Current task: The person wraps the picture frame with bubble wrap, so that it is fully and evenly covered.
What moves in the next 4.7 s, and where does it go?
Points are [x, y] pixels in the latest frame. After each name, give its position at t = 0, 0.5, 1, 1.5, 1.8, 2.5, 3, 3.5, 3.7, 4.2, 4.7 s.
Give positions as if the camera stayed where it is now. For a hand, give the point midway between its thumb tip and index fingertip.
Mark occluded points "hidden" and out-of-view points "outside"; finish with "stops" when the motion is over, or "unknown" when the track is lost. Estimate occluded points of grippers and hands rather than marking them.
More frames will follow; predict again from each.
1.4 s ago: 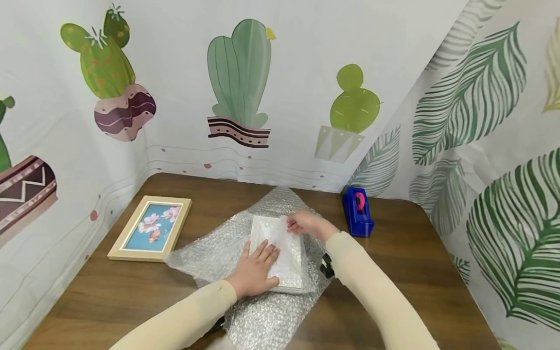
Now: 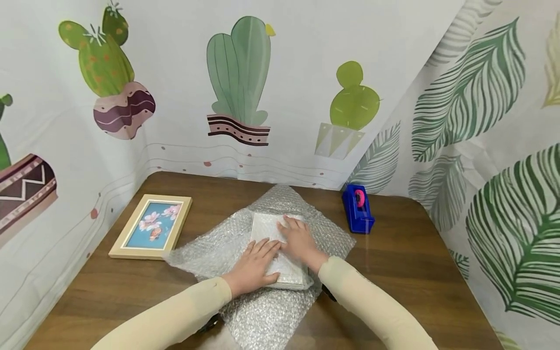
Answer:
right hand: [276, 234] [286, 233] [307, 282] [306, 289] [307, 287] [308, 277] [287, 224] [275, 229] stops

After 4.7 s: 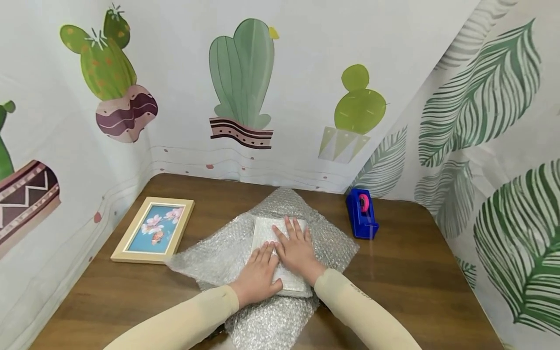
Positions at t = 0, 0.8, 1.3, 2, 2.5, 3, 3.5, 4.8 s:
bubble wrap sheet: [265, 257] [265, 256] [262, 258] [262, 258] [263, 259] [262, 257] [263, 256] [278, 254]
left hand: [280, 270] [279, 268] [244, 279] [217, 290] [214, 274] [232, 293] [231, 277] [279, 271]

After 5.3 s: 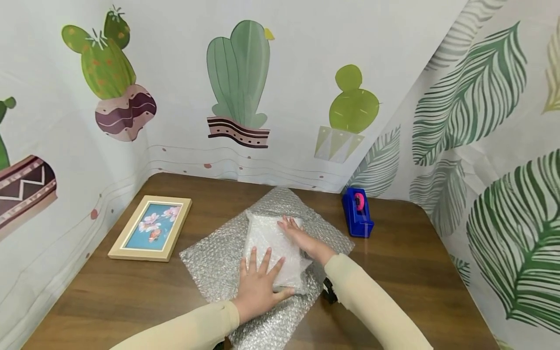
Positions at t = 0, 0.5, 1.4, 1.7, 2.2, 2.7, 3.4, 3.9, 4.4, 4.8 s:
left hand: [287, 273] [288, 272] [269, 249] [251, 218] [265, 220] [272, 256] [282, 275] stops
right hand: [281, 223] [274, 227] [274, 229] [274, 230] [272, 230] [275, 230] [277, 231] [285, 227] [372, 226] [365, 230]

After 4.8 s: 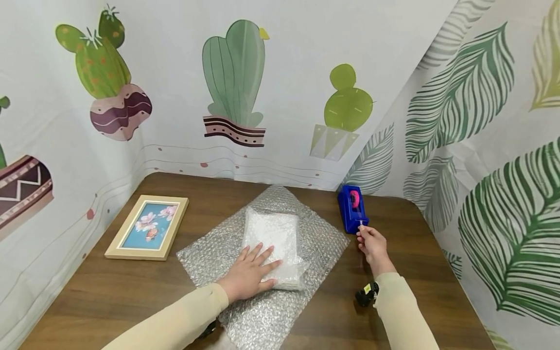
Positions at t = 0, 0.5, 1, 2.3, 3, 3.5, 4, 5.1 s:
strip of clear pinkish tape: [360, 223] [357, 227] [360, 222] [257, 247] [259, 248] [265, 246] [269, 245] [274, 241]
right hand: [361, 227] [359, 231] [362, 224] [251, 251] [256, 250] [262, 249] [272, 245] [287, 235]

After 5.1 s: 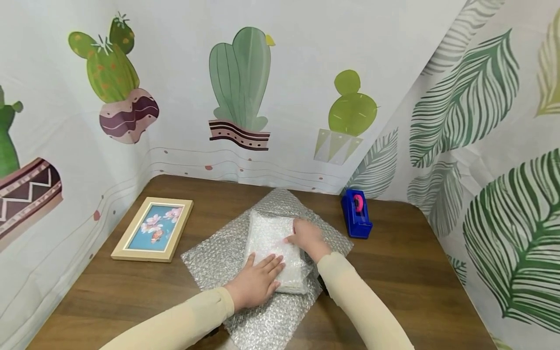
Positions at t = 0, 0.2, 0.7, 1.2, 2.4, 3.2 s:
white picture frame: [275, 254] [275, 254] [275, 254] [275, 254] [274, 253] [287, 247]
bubble wrap sheet: [275, 254] [275, 253] [275, 254] [275, 254] [274, 253] [287, 247]
left hand: [283, 275] [282, 276] [283, 275] [283, 276] [247, 271] [258, 266]
right hand: [290, 239] [293, 236] [299, 237] [299, 253] [302, 265] [314, 259]

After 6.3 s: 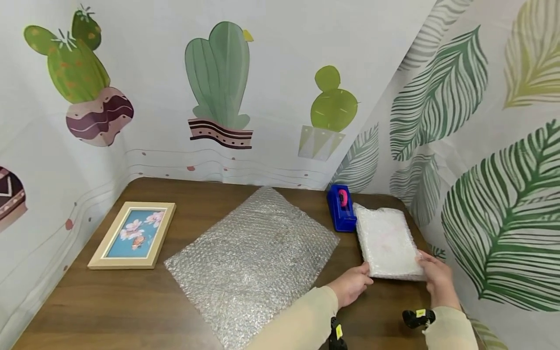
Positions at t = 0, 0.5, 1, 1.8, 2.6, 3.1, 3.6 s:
left hand: [373, 274] [374, 277] [360, 255] [232, 286] [213, 297] [209, 280] [134, 214]

